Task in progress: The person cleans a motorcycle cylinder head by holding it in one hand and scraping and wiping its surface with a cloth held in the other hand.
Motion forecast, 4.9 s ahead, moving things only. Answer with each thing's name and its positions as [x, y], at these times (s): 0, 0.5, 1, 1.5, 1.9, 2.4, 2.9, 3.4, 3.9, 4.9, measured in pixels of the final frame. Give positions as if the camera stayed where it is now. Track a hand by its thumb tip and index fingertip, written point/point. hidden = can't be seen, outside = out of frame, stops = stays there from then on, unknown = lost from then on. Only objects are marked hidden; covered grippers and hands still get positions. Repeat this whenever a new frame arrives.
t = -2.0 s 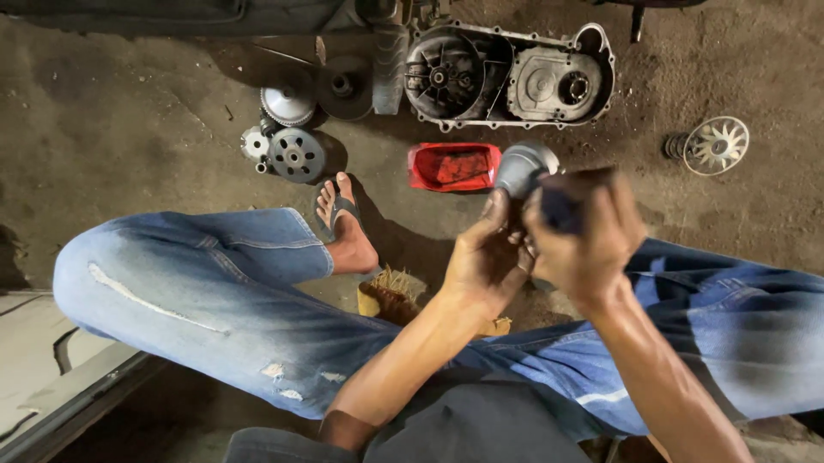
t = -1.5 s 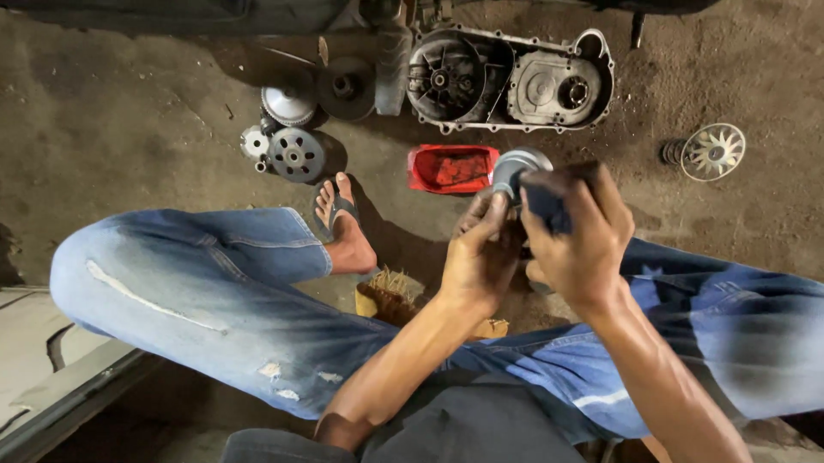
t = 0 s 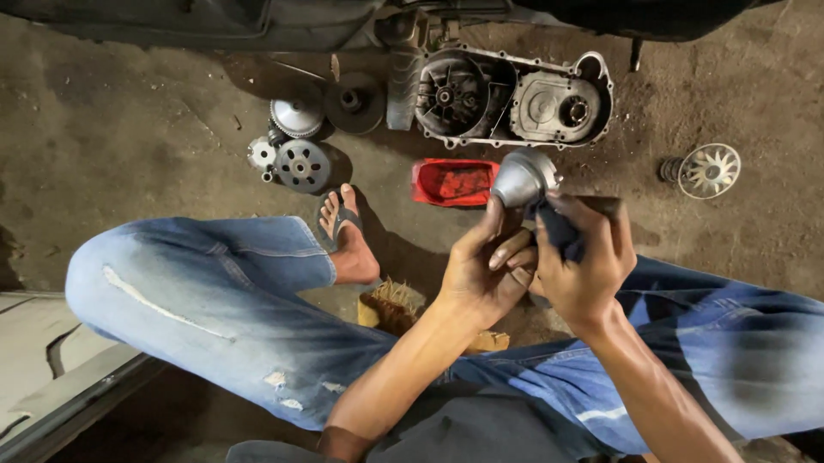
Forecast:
silver cone-shaped metal part: [524, 179] [524, 182] [521, 178] [519, 180] [532, 187] [539, 190] [541, 191] [529, 179] [525, 179] [519, 185]
dark navy cloth: [559, 225] [584, 234] [546, 234] [562, 242] [575, 237] [586, 233] [590, 219] [575, 224] [553, 232] [569, 227]
left hand: [485, 200]/[504, 216] [479, 202]/[507, 209] [481, 202]/[516, 216] [476, 202]/[512, 212] [490, 207]/[520, 216] [504, 211]/[527, 217] [506, 210]/[526, 220] [491, 201]/[517, 210] [502, 206]/[513, 202] [521, 220]/[515, 201]
right hand: [547, 213]/[568, 199] [575, 212]/[603, 202] [531, 221]/[542, 209] [544, 220]/[559, 212] [547, 219]/[570, 208] [555, 218]/[589, 210] [558, 199]/[601, 194] [552, 204]/[574, 196] [527, 218]/[539, 209] [546, 210]/[553, 197]

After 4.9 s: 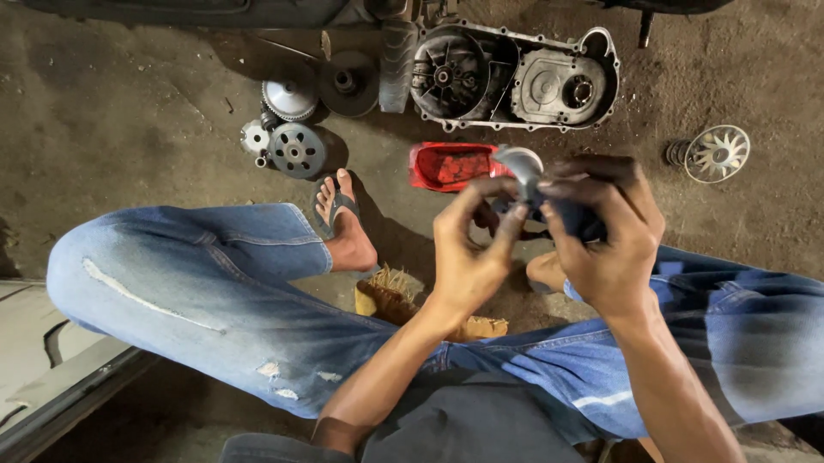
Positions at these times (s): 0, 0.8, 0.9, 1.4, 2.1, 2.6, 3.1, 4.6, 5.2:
silver cone-shaped metal part: [521, 172] [533, 179] [526, 178] [509, 178] [506, 176] [517, 182] [537, 187] [521, 206] [518, 211]
dark navy cloth: [574, 216] [578, 223] [581, 215] [546, 220] [552, 215] [558, 207] [571, 212] [589, 225] [582, 213]
left hand: [523, 209]/[517, 189] [516, 229]/[523, 199] [518, 222]/[521, 201] [504, 227]/[512, 189] [506, 227]/[512, 186] [519, 230]/[526, 200] [537, 240]/[516, 148] [520, 254]/[510, 165] [532, 248]/[526, 175]
right hand: [550, 198]/[557, 184] [558, 216]/[572, 200] [545, 203]/[558, 195] [530, 205]/[539, 188] [536, 201]/[555, 185] [553, 189]/[579, 173] [575, 174]/[600, 156] [588, 188]/[602, 172] [569, 193]/[585, 169]

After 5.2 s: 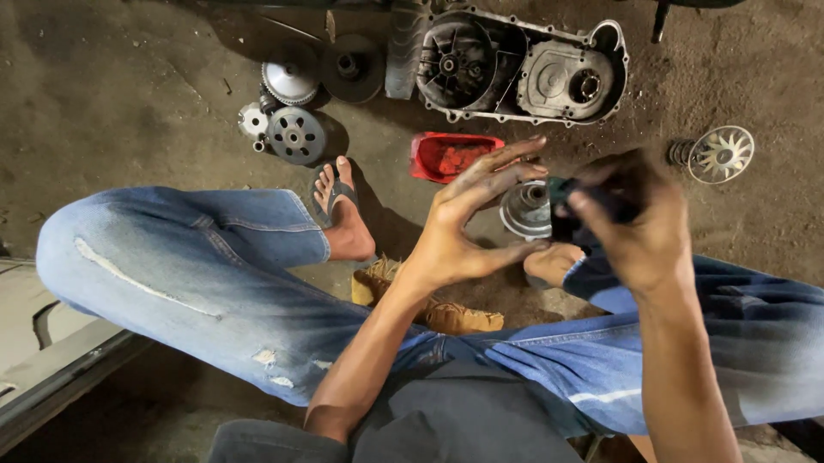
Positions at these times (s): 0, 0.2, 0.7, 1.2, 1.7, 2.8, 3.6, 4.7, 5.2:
silver cone-shaped metal part: [529, 210] [537, 221] [542, 226] [535, 223] [535, 221] [536, 217] [535, 218] [520, 212] [511, 210]
dark navy cloth: [592, 213] [580, 222] [581, 215] [580, 223] [557, 219] [559, 212] [561, 209] [565, 211] [581, 207]
left hand: [542, 248]/[540, 173] [543, 258]/[557, 188] [550, 266]/[560, 191] [544, 259]/[552, 187] [536, 255]/[548, 186] [536, 246]/[548, 183] [533, 249]/[550, 187] [525, 244]/[536, 178] [514, 256]/[520, 160]
right hand: [580, 193]/[597, 170] [548, 221]/[562, 196] [551, 214]/[572, 202] [550, 222]/[562, 198] [527, 221]/[555, 211] [532, 209]/[560, 208] [532, 218]/[539, 196] [548, 220]/[563, 211] [571, 206]/[584, 180]

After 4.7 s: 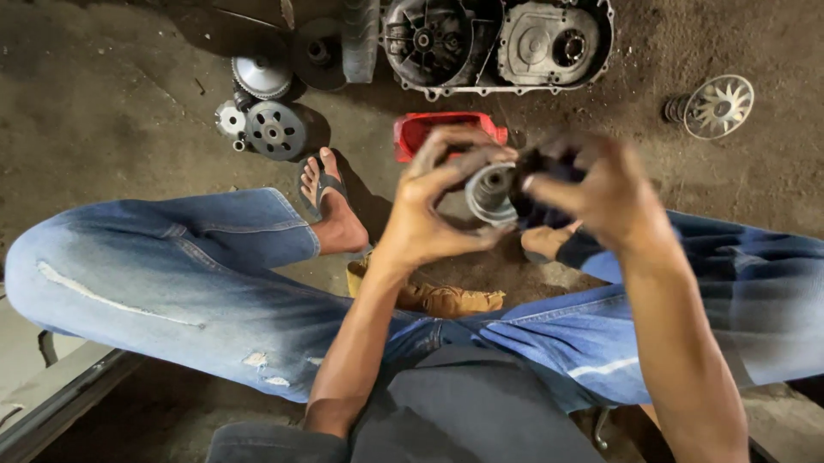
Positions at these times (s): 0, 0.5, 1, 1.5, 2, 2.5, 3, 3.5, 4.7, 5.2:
silver cone-shaped metal part: [494, 193] [484, 192] [473, 187] [473, 195] [464, 187] [462, 184] [448, 188] [460, 208] [462, 197] [462, 195]
dark navy cloth: [547, 186] [556, 182] [505, 190] [521, 196] [544, 242] [488, 181] [480, 187] [484, 219] [480, 194] [580, 231]
left hand: [504, 226]/[506, 156] [492, 239]/[489, 138] [483, 231]/[480, 146] [479, 243]/[487, 153] [472, 230]/[469, 154] [471, 229]/[471, 144] [458, 228]/[458, 156] [456, 245]/[474, 178] [465, 243]/[470, 158] [457, 244]/[475, 158]
right hand: [531, 198]/[545, 187] [546, 182]/[557, 153] [525, 217]/[481, 187] [518, 203]/[512, 172] [530, 219]/[510, 183] [508, 222]/[469, 180] [507, 230]/[465, 189] [489, 248]/[457, 208] [501, 245]/[468, 203] [593, 227]/[573, 200]

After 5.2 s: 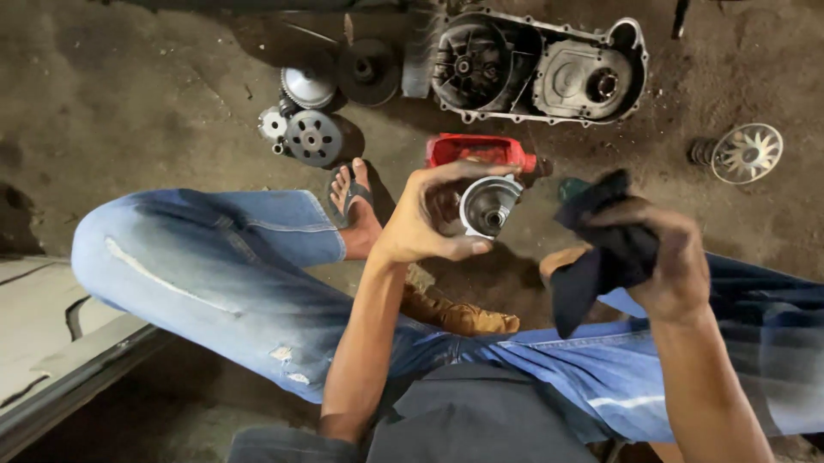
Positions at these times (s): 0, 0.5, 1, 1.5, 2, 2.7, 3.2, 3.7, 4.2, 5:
silver cone-shaped metal part: [489, 206] [511, 233] [506, 235] [498, 235] [520, 212] [523, 197] [484, 192] [490, 191] [505, 213] [491, 185]
dark navy cloth: [603, 247] [545, 220] [547, 224] [537, 233] [535, 234] [557, 202] [502, 204] [528, 205] [505, 242] [513, 208]
left hand: [482, 252]/[504, 171] [508, 269]/[519, 213] [502, 267]/[512, 222] [500, 261]/[517, 219] [509, 195]/[534, 223] [484, 163]/[524, 167] [468, 175]/[499, 153] [450, 148]/[509, 129] [490, 184]/[542, 178] [458, 176]/[486, 168]
right hand: [615, 244]/[597, 217] [527, 231]/[535, 186] [531, 233]/[524, 197] [532, 244]/[528, 205] [532, 225]/[537, 194] [531, 192]/[545, 163] [512, 199]/[515, 176] [527, 199]/[553, 164] [489, 250]/[498, 213] [517, 206]/[528, 172]

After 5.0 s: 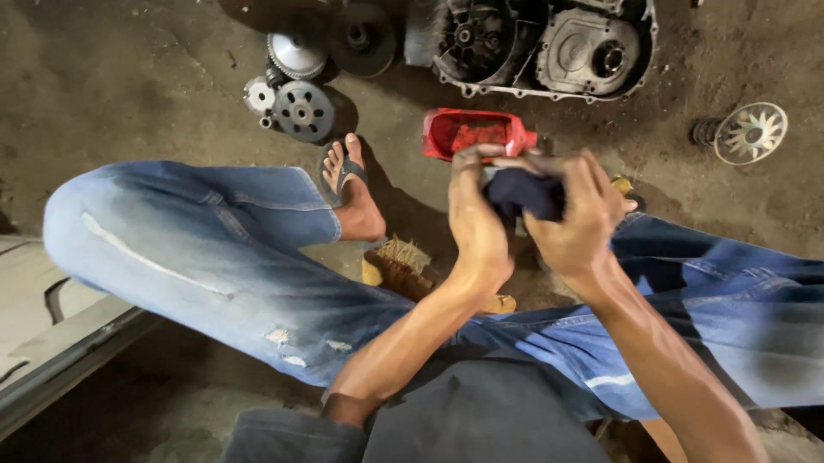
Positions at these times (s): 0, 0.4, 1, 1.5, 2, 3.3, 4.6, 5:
silver cone-shaped metal part: [502, 171] [511, 173] [508, 181] [496, 188] [496, 198] [509, 187] [480, 182] [472, 183]
dark navy cloth: [524, 195] [534, 195] [633, 162] [544, 190] [534, 201] [538, 203] [507, 193] [503, 201]
left hand: [467, 160]/[497, 153] [487, 154]/[517, 144] [487, 137]/[528, 126] [482, 160]/[525, 136] [486, 167]/[532, 131] [509, 157]/[544, 144] [472, 149]/[506, 138] [466, 150]/[497, 134]
right hand: [527, 194]/[543, 159] [523, 192]/[537, 156] [634, 154]/[634, 134] [514, 192]/[542, 157] [496, 203]/[530, 165] [540, 199]/[534, 159] [508, 230]/[485, 188] [503, 236]/[480, 194]

